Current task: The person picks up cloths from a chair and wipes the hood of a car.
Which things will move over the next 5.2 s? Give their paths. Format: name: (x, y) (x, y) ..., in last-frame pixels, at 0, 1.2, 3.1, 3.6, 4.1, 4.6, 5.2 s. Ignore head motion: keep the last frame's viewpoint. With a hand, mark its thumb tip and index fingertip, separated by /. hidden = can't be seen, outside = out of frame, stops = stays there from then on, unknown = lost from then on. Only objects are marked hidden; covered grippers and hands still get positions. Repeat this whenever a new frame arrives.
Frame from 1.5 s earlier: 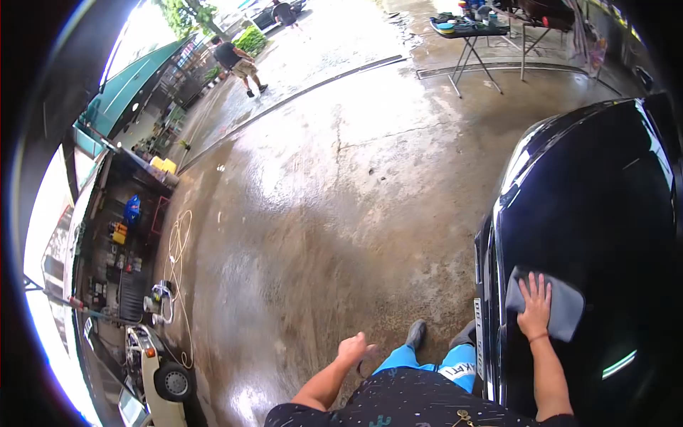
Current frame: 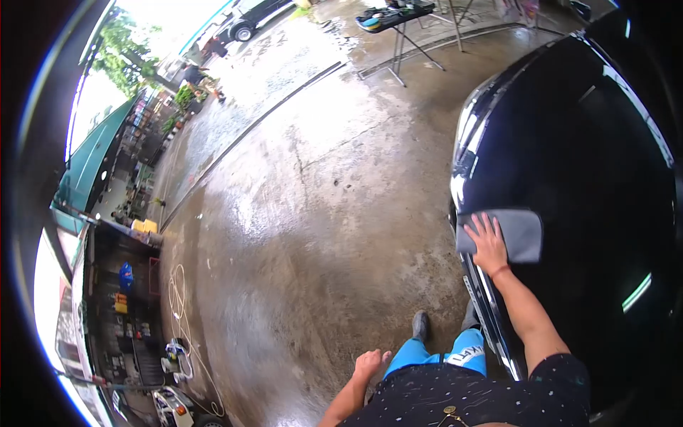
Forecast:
gray microfiber cloth with yellow underside: (504, 235) (605, 214) (658, 136) (593, 126) (611, 138) (628, 151) (476, 281)
left hand: (391, 352)/(378, 357) (380, 310)/(370, 315) (477, 210)/(476, 202) (484, 186)/(459, 190) unknown
right hand: (477, 246)/(467, 224) (585, 186)/(598, 170) (648, 125)/(649, 119) (595, 125)/(587, 111) unknown

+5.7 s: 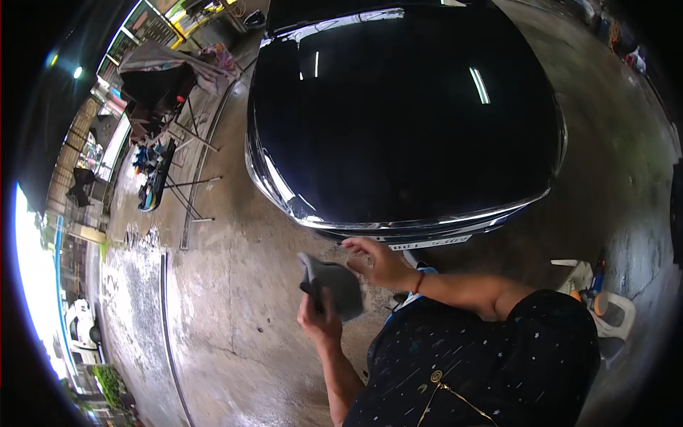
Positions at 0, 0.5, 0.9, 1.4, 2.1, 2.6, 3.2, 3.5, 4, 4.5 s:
gray microfiber cloth with yellow underside: (334, 288) (325, 278) (305, 285) (336, 285) outside (369, 320) (526, 202) (388, 217) (446, 130) (441, 66)
left hand: (329, 288)/(323, 285) (333, 289)/(325, 277) (323, 290)/(305, 280) (304, 299)/(312, 294) (344, 417)/outside (310, 309)/(306, 298) (321, 318)/(317, 316) (336, 281)/(332, 279) (342, 242)/(340, 242) (357, 235)/(355, 238)
right hand: (345, 265)/(339, 254) (341, 274)/(322, 281) (322, 287)/(297, 274) (356, 262)/(341, 259) (387, 424)/(325, 413) (405, 285)/(357, 283) (509, 195)/(510, 193) (374, 227)/(367, 208) (431, 137)/(431, 120) (419, 68)/(422, 56)

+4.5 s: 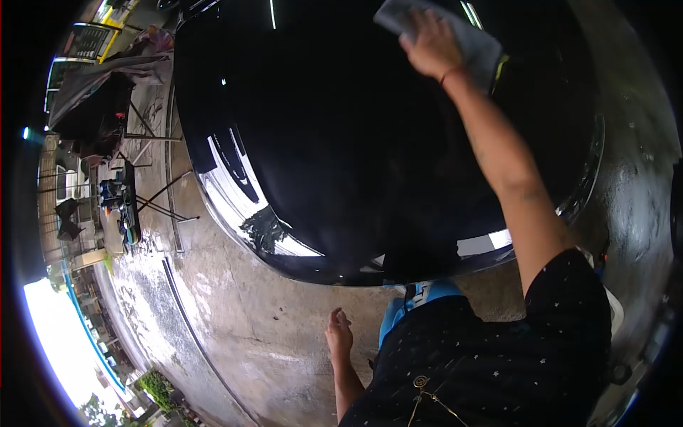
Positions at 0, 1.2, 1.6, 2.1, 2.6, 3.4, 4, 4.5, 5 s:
gray microfiber cloth with yellow underside: (448, 41) outside outside (286, 16) (258, 93) (255, 103) (516, 126) (272, 246) (312, 286)
left hand: (340, 309)/(339, 306) (329, 264)/(326, 268) (332, 255)/(329, 259) (333, 261)/(332, 265) (334, 270)/(334, 274) (328, 311)/(326, 311) (283, 304)/(292, 307) (233, 296)/(242, 297) (242, 292)/(247, 295)
right hand: (404, 45)/(408, 21) outside outside (287, 30)/(267, 27) (256, 111)/(233, 119) (246, 141)/(224, 128) (485, 103)/(503, 87) (262, 253)/(248, 232) (297, 287)/(292, 268)

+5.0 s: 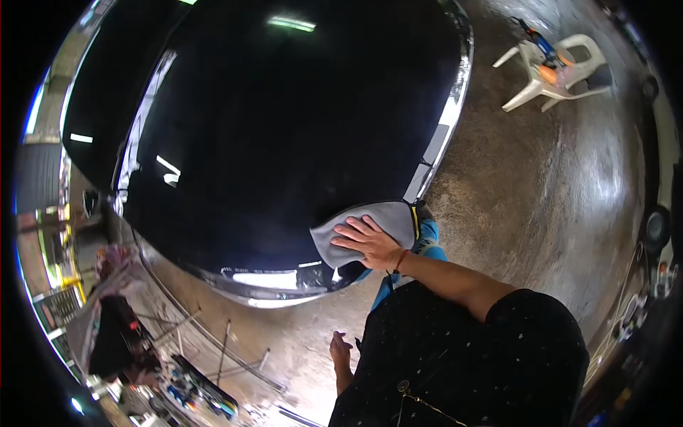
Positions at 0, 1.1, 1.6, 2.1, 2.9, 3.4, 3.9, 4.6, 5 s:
gray microfiber cloth with yellow underside: (366, 231) (336, 91) (256, 26) (342, 220) (306, 144) (289, 154) (320, 140) (560, 126) (605, 124)
left hand: (334, 329)/(344, 331) (355, 245)/(367, 260) (375, 284)/(390, 287) (329, 250)/(320, 243) (364, 154)/(304, 143) (319, 166)/(300, 151) (307, 164)/(315, 148) (566, 170)/(558, 120) (594, 142)/(591, 121)
right hand: (358, 249)/(335, 230) (325, 109)/(301, 90) (238, 44)/(231, 32) (328, 190)/(328, 203) (337, 132)/(303, 125) (311, 140)/(291, 135) (360, 90)/(316, 102) (572, 140)/(562, 118) (623, 132)/(615, 118)

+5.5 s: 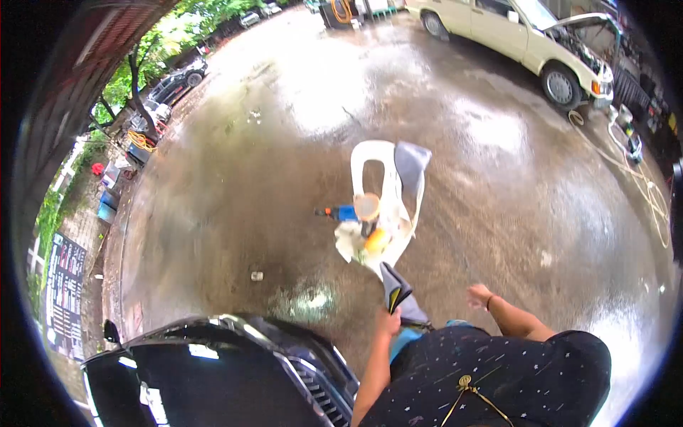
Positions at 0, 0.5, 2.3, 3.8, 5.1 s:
gray microfiber cloth with yellow underside: (400, 299) (380, 346) outside outside outside
folded gray microfiber cloth: (411, 163) (411, 163) (258, 386) (255, 404) (188, 398)
left hand: (400, 304)/(393, 305) (381, 342)/(379, 350) outside outside outside
right hand: (464, 286)/(462, 290) (431, 168)/(429, 179) (274, 422)/(267, 414) (255, 423)/(237, 423) (187, 411)/(175, 410)

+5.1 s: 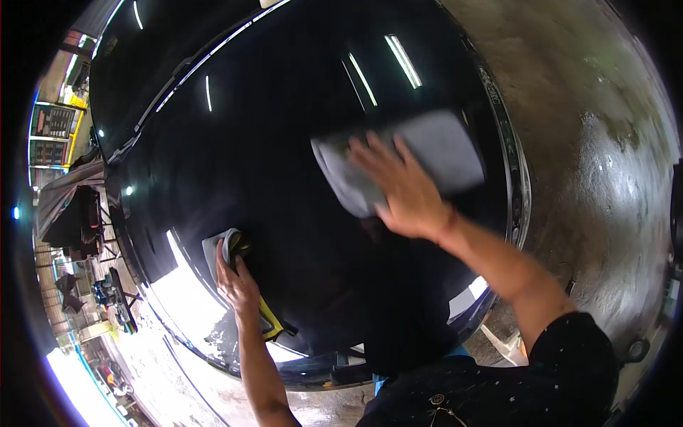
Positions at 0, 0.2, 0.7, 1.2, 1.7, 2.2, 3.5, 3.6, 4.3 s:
gray microfiber cloth with yellow underside: (241, 278) (239, 274) (237, 264) (237, 270) (233, 260) (244, 272) (264, 311) (262, 344) (285, 424)
folded gray microfiber cloth: (400, 162) (414, 193) outside (432, 124) (468, 152) (498, 178) (468, 353) (467, 336) (333, 287)
left hand: (234, 256)/(220, 238) (234, 256)/(220, 237) (234, 255)/(219, 240) (234, 256)/(220, 239) (229, 250)/(215, 234) (235, 257)/(223, 237) (255, 291)/(242, 282) (255, 347)/(246, 334) (267, 426)/(271, 418)
right hand: (372, 193)/(356, 149) (396, 218)/(374, 175) (298, 8)/outside (418, 144)/(398, 100) outside (479, 199)/(483, 158) (448, 360)/(452, 341) (456, 358)/(458, 343) (303, 283)/(280, 262)

